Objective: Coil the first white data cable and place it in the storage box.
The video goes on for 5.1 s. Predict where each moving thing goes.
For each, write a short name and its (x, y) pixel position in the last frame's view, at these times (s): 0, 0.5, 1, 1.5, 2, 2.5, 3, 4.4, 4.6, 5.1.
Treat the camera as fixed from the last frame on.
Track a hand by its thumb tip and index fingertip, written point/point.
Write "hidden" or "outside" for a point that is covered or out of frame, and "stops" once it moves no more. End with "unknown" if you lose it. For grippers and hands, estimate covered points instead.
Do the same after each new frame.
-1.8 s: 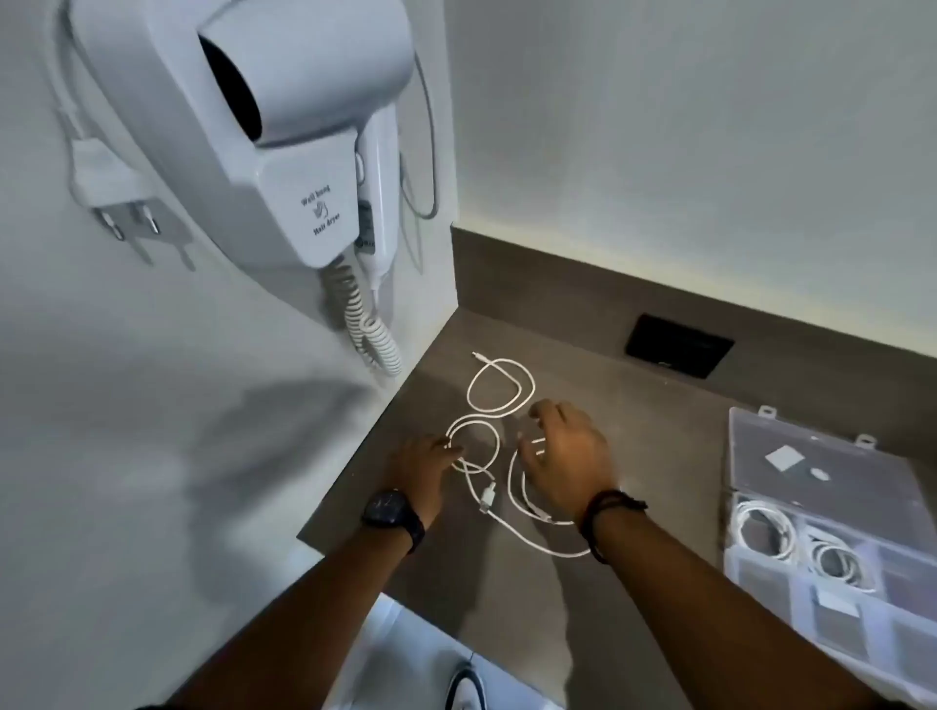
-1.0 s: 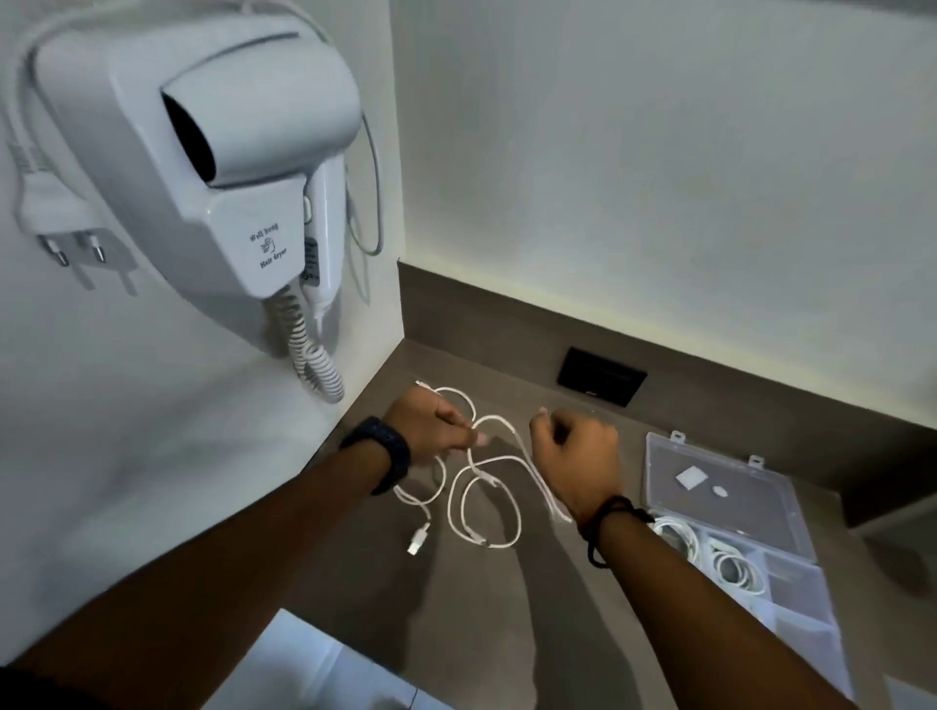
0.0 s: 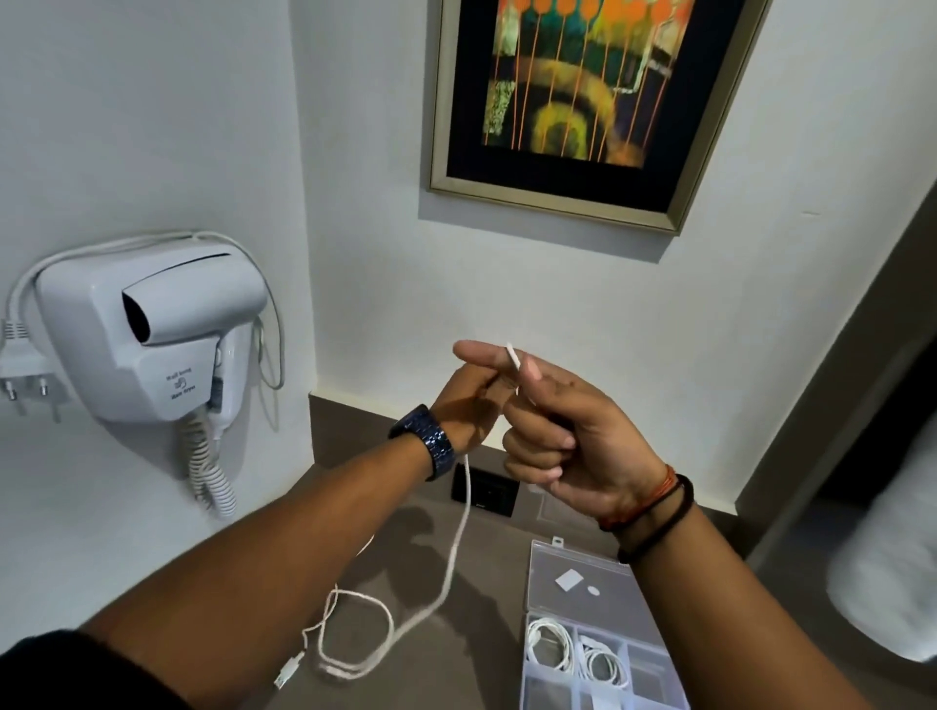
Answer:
white data cable: (463, 520) (524, 391) (425, 448) (585, 406) (537, 328) (509, 331) (754, 244) (591, 327) (581, 327) (568, 356)
left hand: (502, 377)/(524, 402) (507, 369)/(465, 416) (483, 326)/(439, 379) (530, 378)/(471, 424) (512, 308)/(482, 373) (507, 265)/(469, 326) (552, 338)/(504, 384) (574, 341)/(581, 321) (561, 343)/(576, 333) (543, 340)/(558, 338)
right hand: (513, 365)/(452, 348) (661, 294)/(739, 264) (511, 386)/(562, 466) (706, 269)/(687, 292) (591, 222)/(571, 275) (530, 316)/(552, 427) (697, 205)/(665, 234) (624, 294)/(662, 350) (610, 300)/(647, 353) (600, 319)/(565, 357)

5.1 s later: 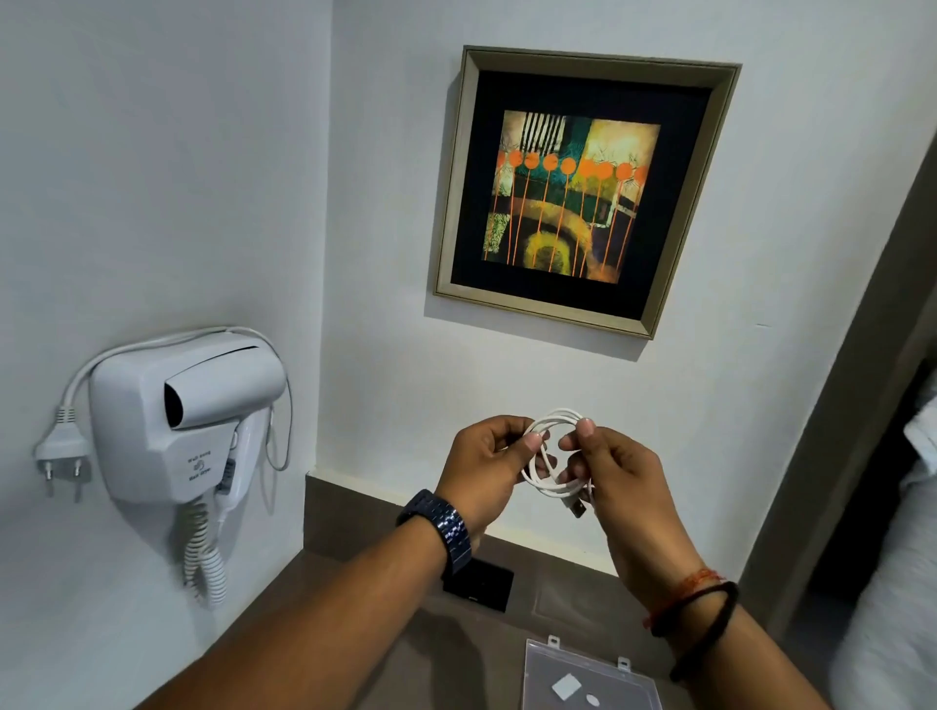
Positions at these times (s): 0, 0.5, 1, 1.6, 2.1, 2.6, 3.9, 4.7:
white data cable: (556, 452) (555, 460) (550, 478) (543, 493) (535, 498) (533, 467) (525, 520) (536, 515)
left hand: (535, 435)/(548, 434) (528, 443)/(514, 405) (546, 482)/(543, 444) (514, 511)/(520, 494) (475, 469)/(482, 462) (516, 463)/(527, 452) (505, 512)/(492, 488) (535, 542)/(515, 495)
right hand: (583, 420)/(555, 452) (570, 441)/(564, 470) (573, 459)/(558, 461) (576, 471)/(567, 457) (553, 477)/(540, 486) (552, 445)/(531, 443) (546, 514)/(538, 525) (551, 493)/(548, 513)

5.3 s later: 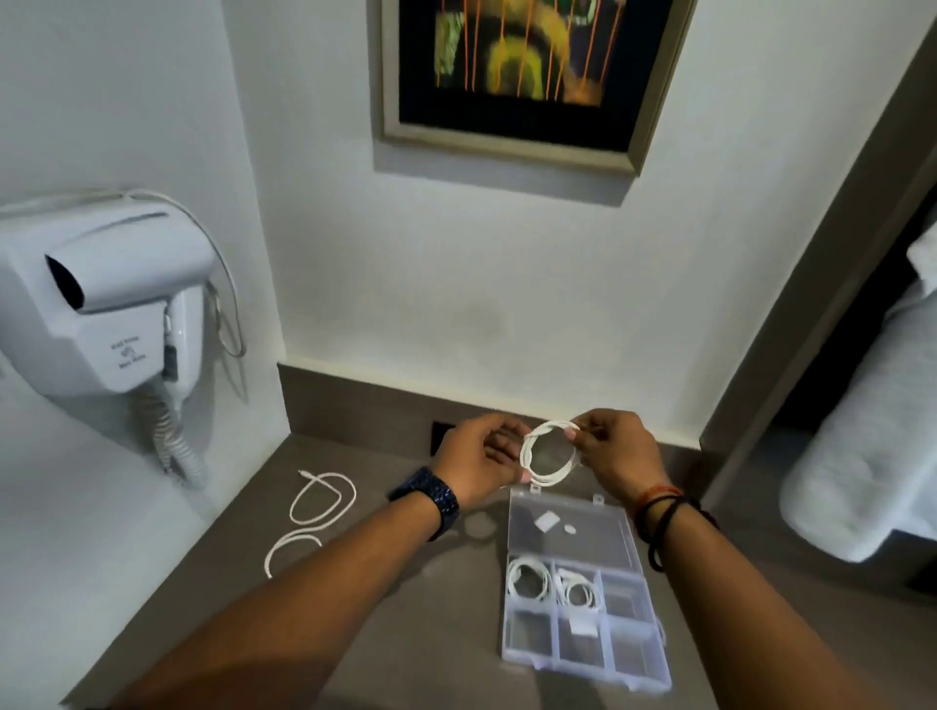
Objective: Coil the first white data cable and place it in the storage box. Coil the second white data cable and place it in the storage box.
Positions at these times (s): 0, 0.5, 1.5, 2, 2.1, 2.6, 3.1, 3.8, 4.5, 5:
white data cable: (549, 452) (544, 581) (529, 620) (523, 623) (523, 623) (526, 624) (518, 624) (516, 624) (516, 624) hidden
white data cable: (307, 524) (307, 524) (307, 524) (307, 524) (307, 524) (307, 524) (307, 524) (314, 525) (465, 423) (450, 396)
left hand: (521, 480)/(530, 443) (522, 612)/(522, 577) (522, 640)/(510, 622) (520, 634)/(498, 631) (521, 632)/(499, 624) (516, 619)/(501, 608) (485, 616)/(485, 615) (317, 583)/(297, 579) (475, 440)/(442, 420) (470, 313)/(481, 329)
right hand: (563, 429)/(566, 434) (558, 571)/(558, 582) (552, 636)/(548, 624) (549, 666)/(541, 652) (554, 674)/(540, 654) (549, 638)/(539, 633) (525, 634)/(536, 618) (459, 539)/(475, 550) (487, 396)/(473, 410) (498, 363)/(485, 371)

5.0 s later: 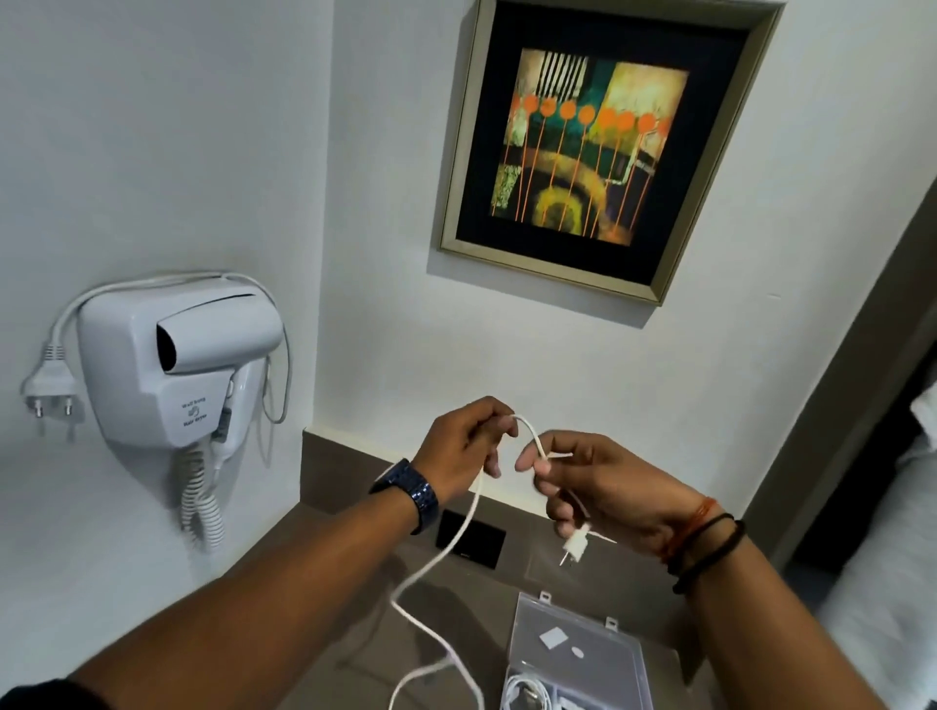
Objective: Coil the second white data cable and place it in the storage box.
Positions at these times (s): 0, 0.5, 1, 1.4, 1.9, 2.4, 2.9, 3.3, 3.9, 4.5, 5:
white data cable: (477, 490) (464, 498) (552, 444) (509, 401) (592, 413) (603, 465) (506, 426) (747, 398) (555, 385) (599, 449) (543, 446)
left hand: (505, 415)/(515, 432) (516, 398)/(505, 433) (537, 426)/(488, 456) (495, 370)/(472, 427) (533, 439)/(483, 487) (542, 463)/(480, 487) (492, 383)/(466, 444) (523, 454)/(470, 486) (489, 415)/(474, 450) (502, 444)/(497, 464) (523, 433)/(515, 437)
right hand: (530, 467)/(518, 473) (564, 460)/(571, 477) (592, 367)/(623, 377) (540, 377)/(562, 431) (643, 347)/(647, 317) (664, 422)/(697, 367) (513, 409)/(542, 472) (700, 345)/(720, 338) (585, 347)/(567, 376) (591, 469)/(602, 487) (557, 396)/(591, 459)

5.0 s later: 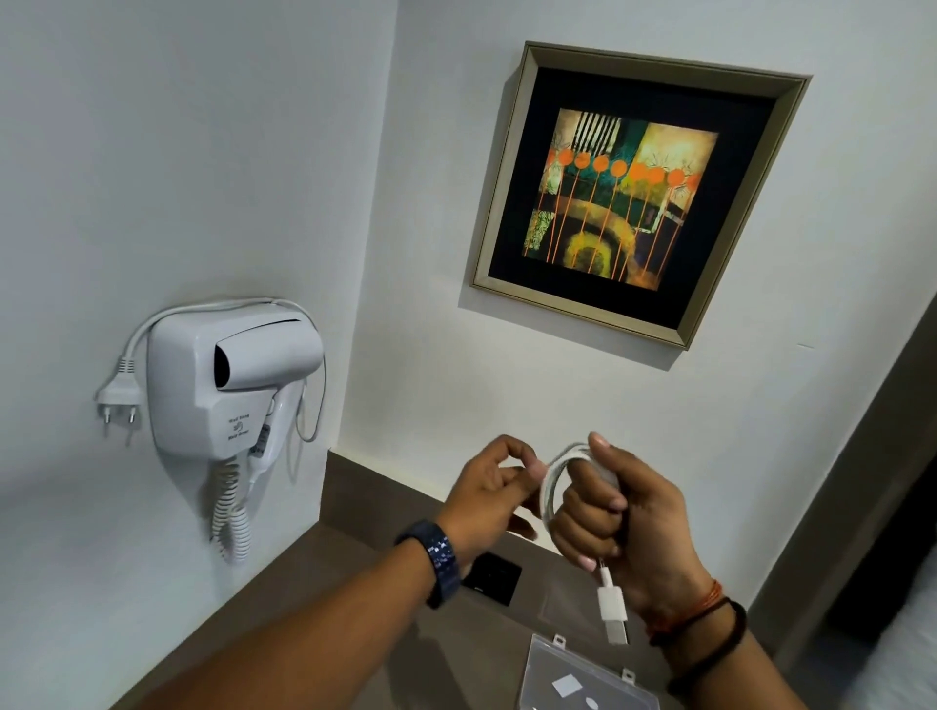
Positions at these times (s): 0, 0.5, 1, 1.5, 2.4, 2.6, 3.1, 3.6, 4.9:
white data cable: (568, 483) (592, 487) (584, 495) (584, 506) (582, 520) (575, 511) (576, 504) (567, 517) (583, 520)
left hand: (549, 468)/(541, 472) (570, 480)/(584, 504) (571, 493)/(584, 499) (558, 496)/(555, 482) (507, 487)/(511, 485) (522, 499)/(526, 493) (567, 497)/(568, 501) (540, 505)/(512, 487) (517, 491)/(527, 487)
right hand: (585, 435)/(617, 499) (612, 444)/(643, 501) (596, 444)/(582, 498) (597, 468)/(587, 514) (594, 472)/(578, 521) (591, 461)/(576, 502) (600, 461)/(580, 502) (564, 484)/(559, 515) (600, 493)/(587, 514)

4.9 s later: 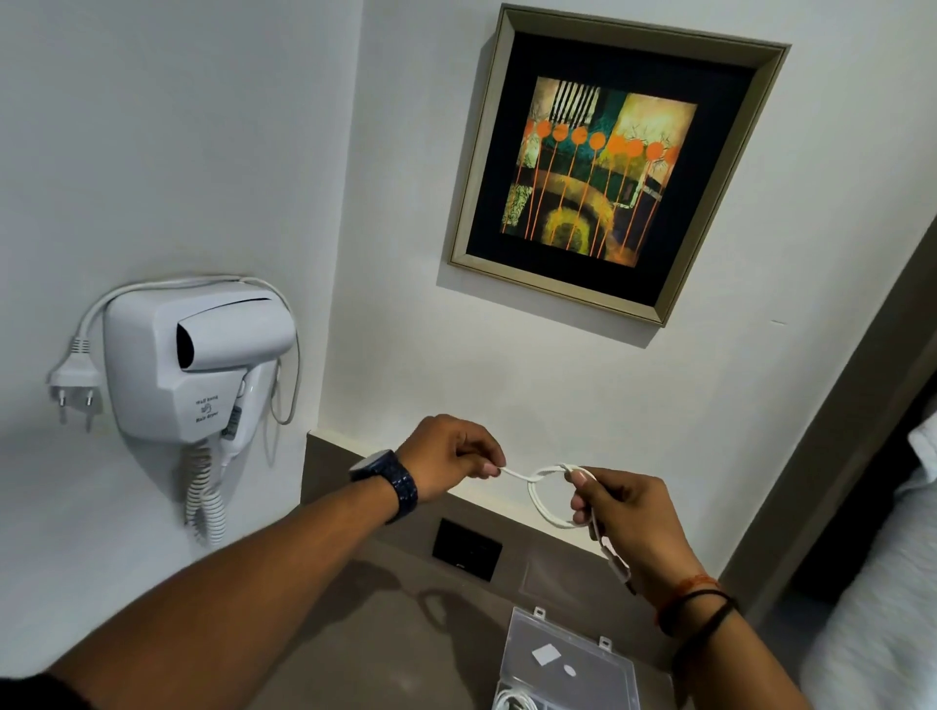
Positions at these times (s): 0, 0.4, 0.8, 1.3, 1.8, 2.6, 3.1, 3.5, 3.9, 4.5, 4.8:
white data cable: (558, 495) (554, 482) (558, 483) (556, 503) (578, 547) outside outside outside outside outside outside
left hand: (492, 468)/(503, 464) (516, 478)/(519, 465) (534, 480)/(543, 476) (534, 490)/(507, 478) (565, 569)/(555, 534) outside outside outside outside outside outside
right hand: (574, 468)/(561, 489) (572, 461)/(549, 467) (571, 463)/(554, 471) (569, 488)/(557, 487) (585, 531)/(585, 529) outside outside outside outside outside outside

